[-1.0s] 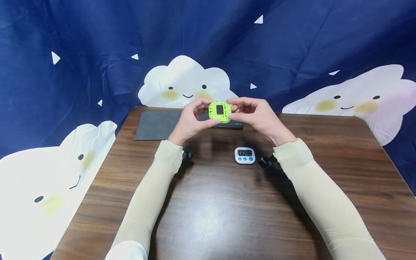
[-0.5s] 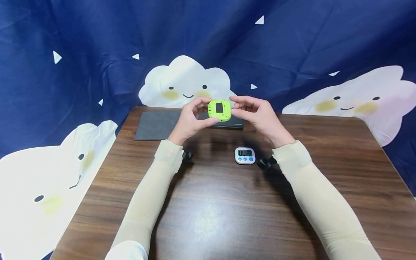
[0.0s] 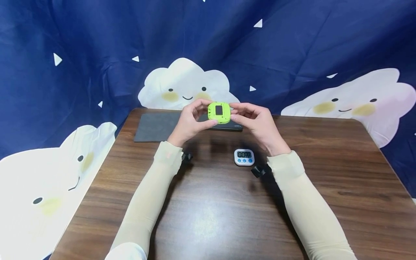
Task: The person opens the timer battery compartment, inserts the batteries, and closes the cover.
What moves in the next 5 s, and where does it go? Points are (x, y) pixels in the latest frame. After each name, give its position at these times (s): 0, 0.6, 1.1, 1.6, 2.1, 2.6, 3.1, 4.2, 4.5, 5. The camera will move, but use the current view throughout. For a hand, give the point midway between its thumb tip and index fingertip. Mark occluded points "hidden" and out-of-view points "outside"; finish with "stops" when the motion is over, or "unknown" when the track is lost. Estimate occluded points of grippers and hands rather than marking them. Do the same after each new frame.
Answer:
green digital timer: (219, 113) (218, 113) (218, 111) (218, 112) (221, 112) (225, 110) (226, 109) (229, 111) (228, 112) (224, 114)
right hand: (235, 111) (234, 112) (234, 113) (227, 118) (230, 117) (237, 111) (239, 110) (243, 109) (243, 110) (235, 119)

